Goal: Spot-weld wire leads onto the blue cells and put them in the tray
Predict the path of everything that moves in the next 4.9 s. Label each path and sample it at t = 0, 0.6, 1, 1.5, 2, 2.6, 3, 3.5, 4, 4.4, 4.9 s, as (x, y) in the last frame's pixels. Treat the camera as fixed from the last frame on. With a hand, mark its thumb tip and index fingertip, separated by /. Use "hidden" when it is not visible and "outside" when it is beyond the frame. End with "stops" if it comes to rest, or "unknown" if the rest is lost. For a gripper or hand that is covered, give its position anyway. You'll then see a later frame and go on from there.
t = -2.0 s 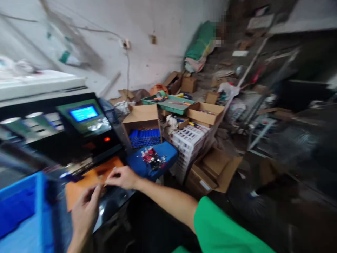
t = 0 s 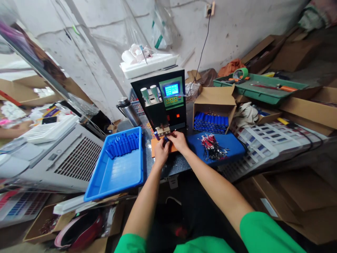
thin wire lead with metal tab: hidden hidden hidden hidden hidden (160, 150) (161, 149) (167, 145) (173, 138) (172, 137) (170, 136)
left hand: (169, 141)/(169, 138) (169, 141)/(169, 138) (169, 142)/(169, 138) (169, 142)/(169, 137) (170, 141)/(169, 137) (169, 150)/(171, 151) (169, 148)/(170, 150) (167, 146)/(167, 146) (171, 146)/(169, 138) (170, 141)/(169, 143) (169, 141)/(169, 137)
right hand: (168, 135)/(168, 137) (168, 135)/(168, 137) (168, 135)/(168, 137) (168, 136)/(169, 137) (170, 139)/(173, 142) (170, 137)/(174, 142) (170, 139)/(172, 142) (170, 141)/(171, 143) (174, 136)/(175, 138) (173, 135)/(175, 138) (169, 134)/(172, 138)

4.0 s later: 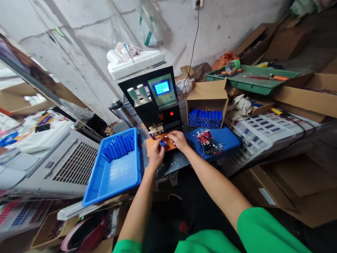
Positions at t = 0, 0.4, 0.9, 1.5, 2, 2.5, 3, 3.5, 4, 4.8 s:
blue cylindrical cell: (163, 143) (161, 140) (160, 139) (160, 140) (160, 140) (160, 139) (161, 140) (162, 140) (192, 112) (203, 111)
right hand: (168, 135)/(169, 138) (167, 134)/(169, 137) (163, 134)/(166, 138) (162, 135)/(163, 137) (162, 135)/(163, 137) (162, 135)/(163, 137) (161, 135)/(163, 137) (163, 140)/(163, 136) (188, 116)/(187, 113) (202, 110)/(199, 106)

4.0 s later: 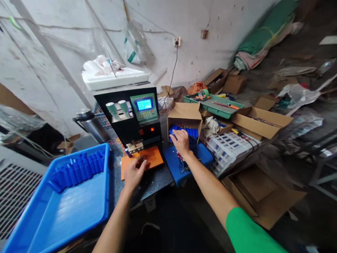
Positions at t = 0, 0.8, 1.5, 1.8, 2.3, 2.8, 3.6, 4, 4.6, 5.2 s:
blue cylindrical cell: (174, 131) (184, 130) hidden hidden hidden hidden hidden hidden hidden hidden
blue cylindrical cell: (128, 153) (128, 153) (128, 153) (128, 153) (128, 153) (128, 153) (128, 158) (142, 150) (141, 158) (138, 160)
thin wire lead with metal tab: hidden hidden hidden (184, 141) (182, 140) (159, 160) (152, 162) (154, 154) (149, 153) (145, 154)
left hand: (146, 161)/(144, 158) (146, 160)/(144, 158) (146, 160)/(145, 157) (146, 160)/(145, 157) (146, 161)/(145, 157) (160, 167)/(159, 164) (132, 161)/(130, 161) (144, 150)/(141, 153) (147, 158)/(146, 155) (145, 159)/(145, 157)
right hand: (170, 135)/(169, 131) (183, 130)/(180, 126) (176, 150)/(176, 151) (181, 136)/(182, 136) (180, 136)/(181, 136) (158, 154)/(158, 155) (150, 161)/(151, 163) (151, 152)/(152, 155) (149, 151)/(149, 154) (143, 154)/(143, 156)

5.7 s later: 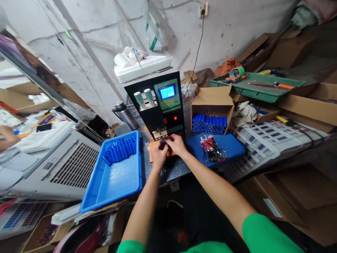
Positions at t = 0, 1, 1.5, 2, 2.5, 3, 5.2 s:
thin wire lead with metal tab: hidden hidden (157, 148) (161, 152) (166, 150) (171, 142) hidden
left hand: (168, 143)/(168, 141) (168, 144)/(168, 142) (160, 147)/(162, 143) (166, 151)/(166, 153) (167, 151)/(167, 150) (169, 150)/(168, 142) (167, 145)/(167, 143)
right hand: (165, 138)/(166, 140) (168, 143)/(170, 145) (171, 142)/(173, 146) (171, 142)/(173, 146) (170, 146)/(171, 148) (172, 139)/(174, 143) unknown

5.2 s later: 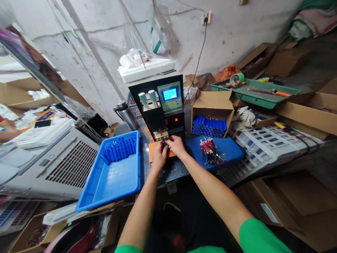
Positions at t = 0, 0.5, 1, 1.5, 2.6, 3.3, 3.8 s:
blue cylindrical cell: (164, 144) (164, 144) (164, 145) (167, 145) (206, 119) hidden hidden

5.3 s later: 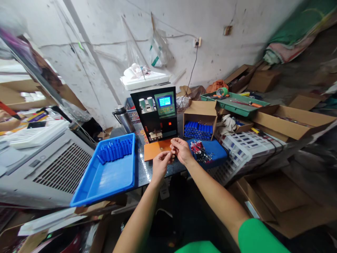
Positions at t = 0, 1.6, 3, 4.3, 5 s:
thin wire lead with metal tab: (172, 149) (162, 148) (163, 141) (162, 141) (165, 143)
right hand: (171, 140)/(173, 142) (163, 147)/(164, 149) (160, 140)/(160, 143) (160, 140)/(160, 142) (162, 144)/(166, 148)

